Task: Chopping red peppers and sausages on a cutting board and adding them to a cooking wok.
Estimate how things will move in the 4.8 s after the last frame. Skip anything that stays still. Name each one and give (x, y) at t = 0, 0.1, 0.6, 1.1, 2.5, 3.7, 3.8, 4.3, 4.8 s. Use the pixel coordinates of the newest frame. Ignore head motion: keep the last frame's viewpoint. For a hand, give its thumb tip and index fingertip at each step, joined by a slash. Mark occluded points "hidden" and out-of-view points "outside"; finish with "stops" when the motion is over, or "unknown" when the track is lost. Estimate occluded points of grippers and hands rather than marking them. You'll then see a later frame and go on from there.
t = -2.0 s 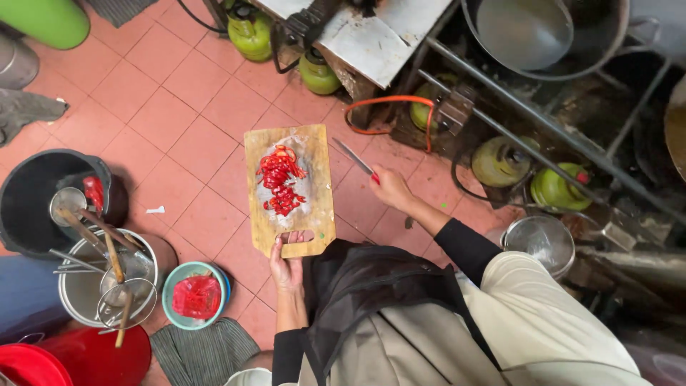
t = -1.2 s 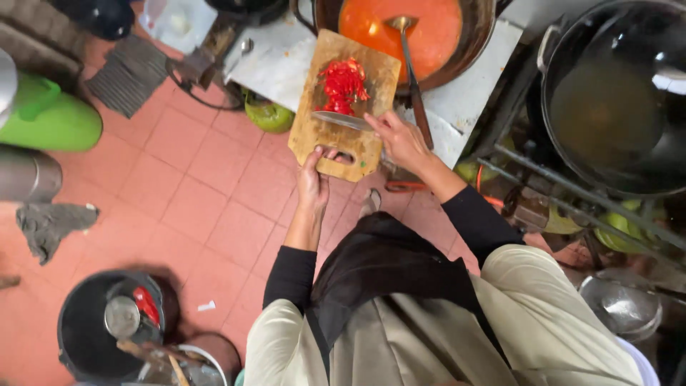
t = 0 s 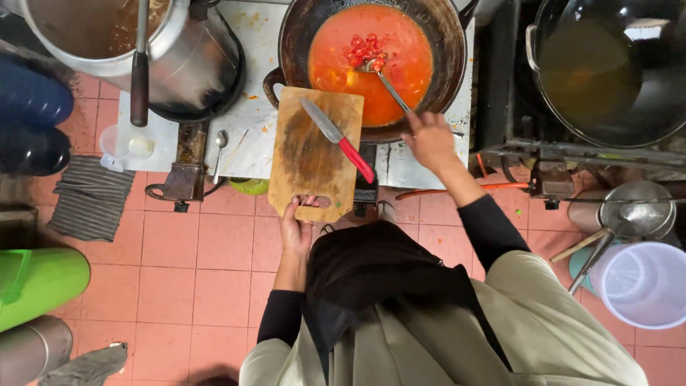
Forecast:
wooden cutting board: (316, 153) (301, 157) (257, 163) (253, 163) (260, 158) (262, 163) (263, 163) (286, 162) (409, 191)
red-handled knife: (338, 139) (323, 142) (279, 146) (274, 145) (284, 143) (285, 146) (286, 146) (312, 152) (437, 194)
chopped red peppers: (366, 51) (366, 51) (366, 27) (383, 48) hidden hidden hidden hidden hidden
long metal ladle with dark handle: (399, 101) (406, 106) (431, 92) (401, 123) (396, 96) (401, 125) (404, 120) (415, 90) (383, 86)
left hand: (296, 201)/(299, 198) (282, 204)/(285, 201) (240, 215)/(246, 211) (237, 215)/(242, 211) (242, 211)/(248, 210) (244, 215)/(248, 211) (244, 215)/(249, 211) (256, 211)/(262, 209) (358, 224)/(363, 222)
right hand: (404, 138)/(410, 112) (427, 162)/(433, 125) (446, 137)/(459, 128) (406, 153)/(415, 159) (411, 141)/(414, 128) (414, 161)/(414, 153) (416, 158)/(417, 148) (446, 147)/(449, 127) (504, 235)/(519, 220)

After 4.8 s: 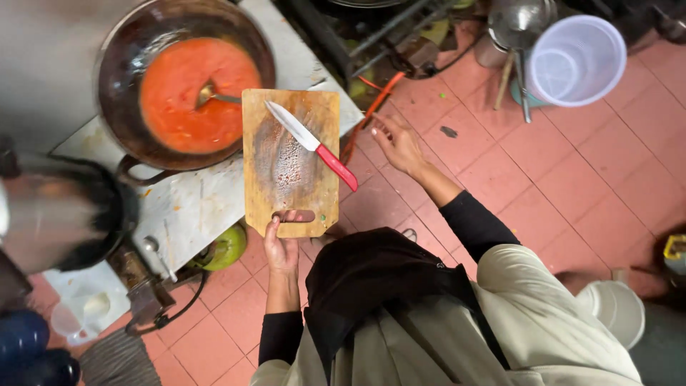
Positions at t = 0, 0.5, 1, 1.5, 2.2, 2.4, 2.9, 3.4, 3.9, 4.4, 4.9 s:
wooden cutting board: (292, 162) (514, 146) (682, 132) outside outside outside outside outside outside outside outside
red-handled knife: (314, 146) (549, 145) outside outside outside outside outside outside outside outside outside
left hand: (276, 219)/(280, 215) (467, 176)/(471, 176) (633, 121)/(632, 126) outside outside outside outside outside outside outside outside
right hand: (374, 132)/(376, 112) (559, 189)/(563, 170) outside outside outside outside outside outside outside outside outside

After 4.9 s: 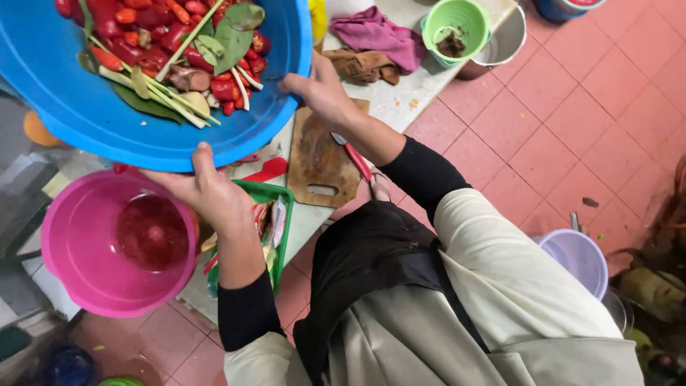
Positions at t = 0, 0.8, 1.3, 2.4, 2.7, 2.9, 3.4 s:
blue basin of chilies and herbs: (150, 59) (581, 96) (470, 138) outside (394, 20) (235, 54) (145, 179)
pink basin: (120, 241) (120, 241) (120, 241) (120, 241) (127, 240) (146, 226) (167, 248)
left hand: (202, 149)/(137, 141) (416, 143)/(407, 117) (419, 128)/(416, 100) (409, 144)/(389, 115) (155, 259)/(125, 266) (156, 288)/(131, 315) (156, 292)/(136, 308)
right hand: (283, 83)/(280, 64) (627, 138)/(634, 123) (493, 158)/(495, 156) (669, 20)/(671, 1) unknown

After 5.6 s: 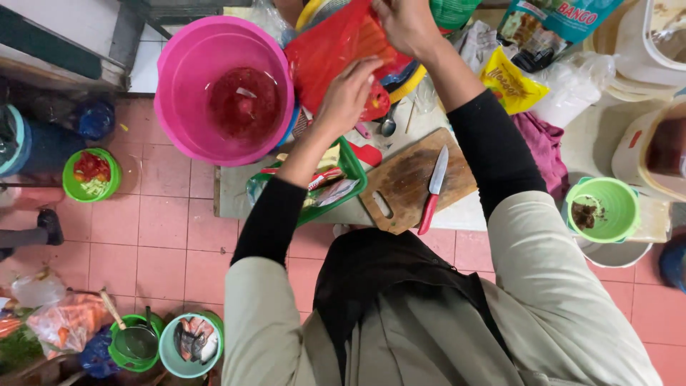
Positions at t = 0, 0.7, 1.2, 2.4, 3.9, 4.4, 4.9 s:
red-handled knife: (433, 191) (433, 191) (433, 191) (433, 191) (433, 191) (434, 188) (447, 168)
red plastic bag: (338, 59) (340, 70) (339, 73) (326, 74) (326, 74) (349, 58) (341, 53)
left hand: (363, 76)/(368, 58) (385, 88)/(383, 75) (370, 108)/(367, 105) (253, 107)/(255, 100) (128, 68)/(101, 49) (388, 81)/(386, 77) (377, 59)/(379, 46)
right hand: (376, 3)/(382, 6) (401, 86)/(401, 81) (406, 74)/(403, 64) (407, 158)/(408, 151) (385, 180)/(389, 172) (420, 208)/(438, 198) (425, 167)/(434, 156)

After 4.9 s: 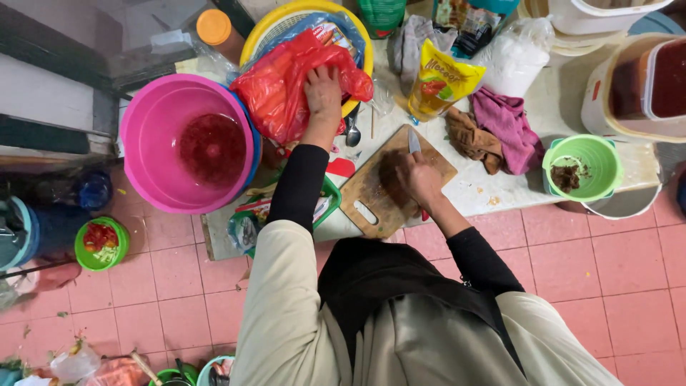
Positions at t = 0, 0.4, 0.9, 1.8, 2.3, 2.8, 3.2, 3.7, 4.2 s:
red-handled knife: (418, 166) (406, 180) (406, 180) (406, 180) (406, 180) (406, 180) (406, 180) (406, 180) (412, 180)
red plastic bag: (295, 84) (285, 70) (287, 62) (310, 103) (380, 110) (193, 160) (125, 243) (191, 198) hidden
pack of sausages: hidden hidden (287, 62) (254, 52) (316, 88) (369, 79) (369, 79) (369, 79) (338, 89)
left hand: (330, 81)/(329, 68) (305, 69)/(304, 55) (291, 67)/(271, 41) (222, 58)/(209, 54) (333, 119)/(339, 107) (195, 170)/(173, 141) (136, 247)/(129, 243) (170, 187)/(152, 180) (297, 135)/(292, 113)
right hand: (398, 170)/(404, 157) (354, 112)/(361, 87) (302, 5)/(294, 13) (338, 113)/(337, 89) (395, 92)/(405, 82) (214, 151)/(215, 115) (131, 232)/(97, 212) (244, 205)/(235, 190) (406, 204)/(415, 187)

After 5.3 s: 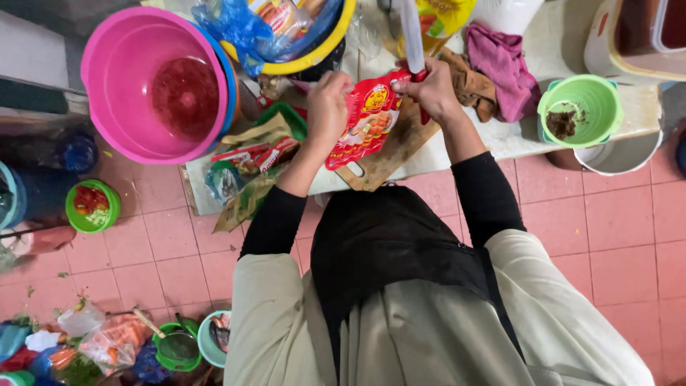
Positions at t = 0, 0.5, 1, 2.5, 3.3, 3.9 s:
red-handled knife: (416, 62) (443, 154) (452, 133) (433, 99) (459, 132) (474, 107)
pack of sausages: (367, 118) (391, 143) (395, 137) (393, 119) stops
left hand: (337, 93)/(345, 87) (372, 158)/(361, 149) (372, 118)/(362, 94) (374, 97)/(375, 93) (384, 108)/(385, 102) (381, 108)/(381, 106)
right hand: (397, 86)/(407, 61) (426, 162)/(427, 152) (433, 139)/(438, 131) (430, 109)/(433, 91) (453, 136)/(419, 113) (446, 126)/(461, 96)

